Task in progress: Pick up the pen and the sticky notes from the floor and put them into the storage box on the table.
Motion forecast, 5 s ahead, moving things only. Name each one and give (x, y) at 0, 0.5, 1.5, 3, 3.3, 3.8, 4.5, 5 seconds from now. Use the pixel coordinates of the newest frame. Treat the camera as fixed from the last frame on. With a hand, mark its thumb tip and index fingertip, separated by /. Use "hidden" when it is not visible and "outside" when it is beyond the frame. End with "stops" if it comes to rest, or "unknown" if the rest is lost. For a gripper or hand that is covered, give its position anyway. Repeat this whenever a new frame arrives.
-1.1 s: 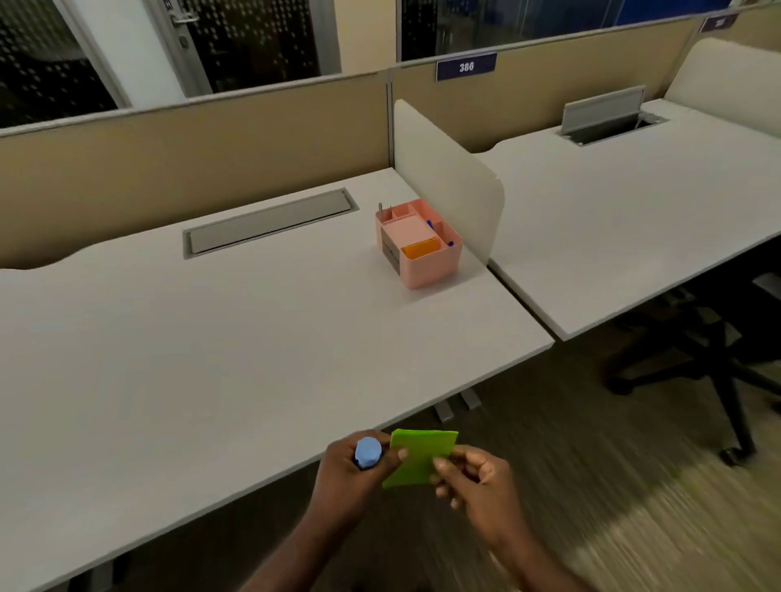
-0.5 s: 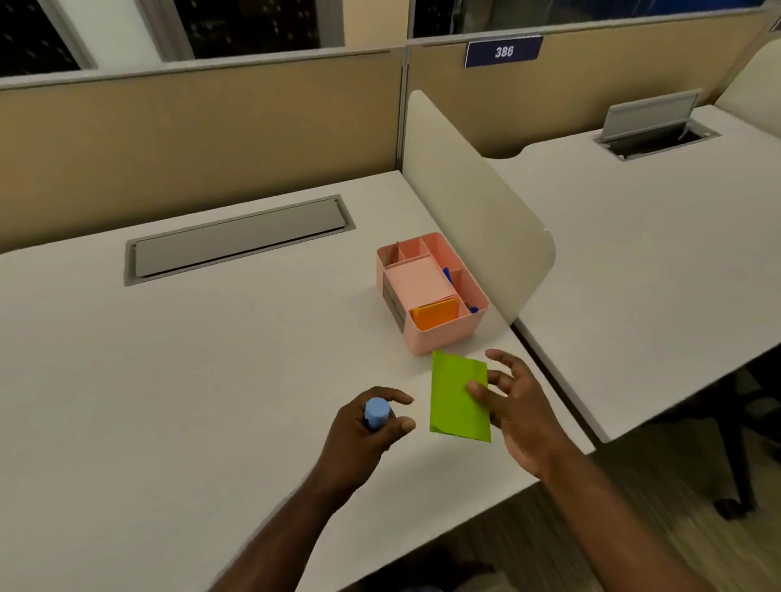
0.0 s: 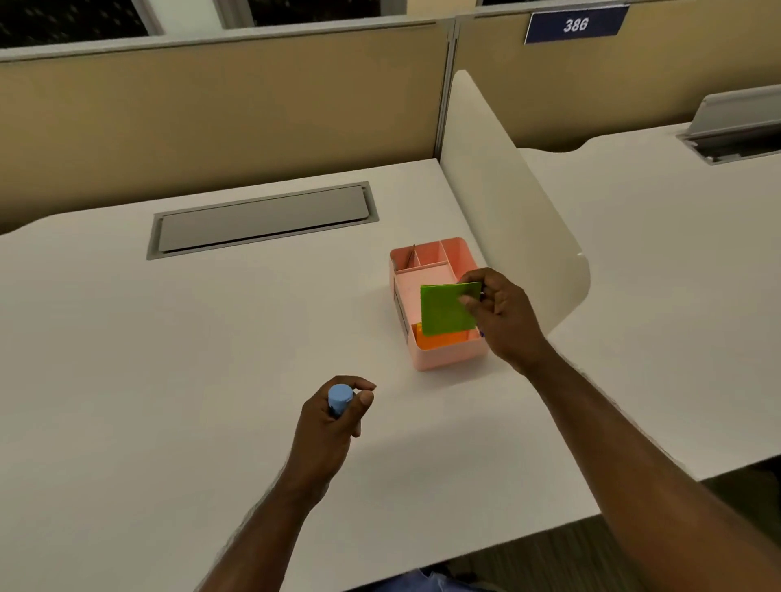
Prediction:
green sticky note pad: (448, 309) (442, 334) stops
glue stick with light blue cap: (339, 399) (360, 380) (464, 245) (455, 258) stops
left hand: (367, 389)/(371, 391) (382, 361)/(390, 371) (371, 382)/(337, 339) outside/(316, 546) outside outside outside outside
right hand: (462, 296)/(458, 287) (454, 319)/(454, 300) (471, 251)/(465, 238) outside outside outside outside outside

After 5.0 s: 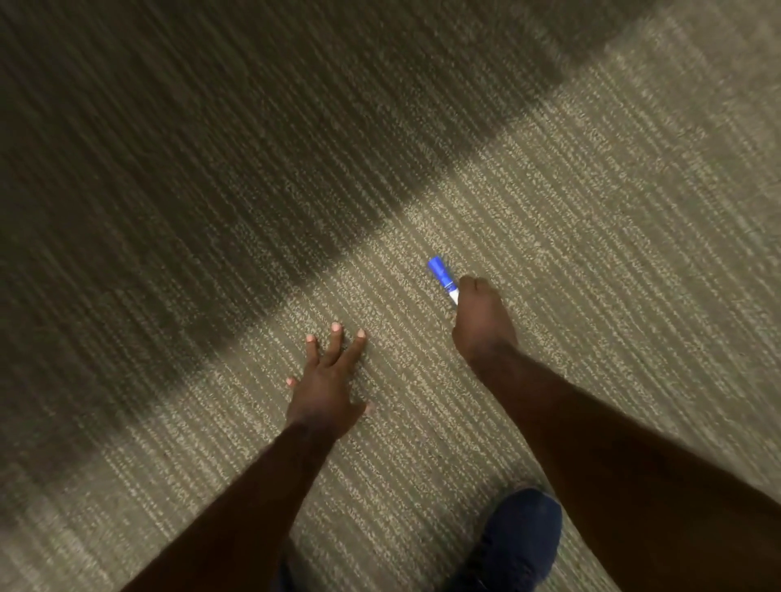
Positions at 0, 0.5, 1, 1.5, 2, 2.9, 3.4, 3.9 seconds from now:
white pen with blue cap: (450, 287) (536, 153) hidden hidden hidden hidden hidden hidden
left hand: (367, 404)/(359, 327) (260, 358)/(204, 204) unknown
right hand: (469, 312)/(465, 288) (531, 223)/(523, 187) unknown

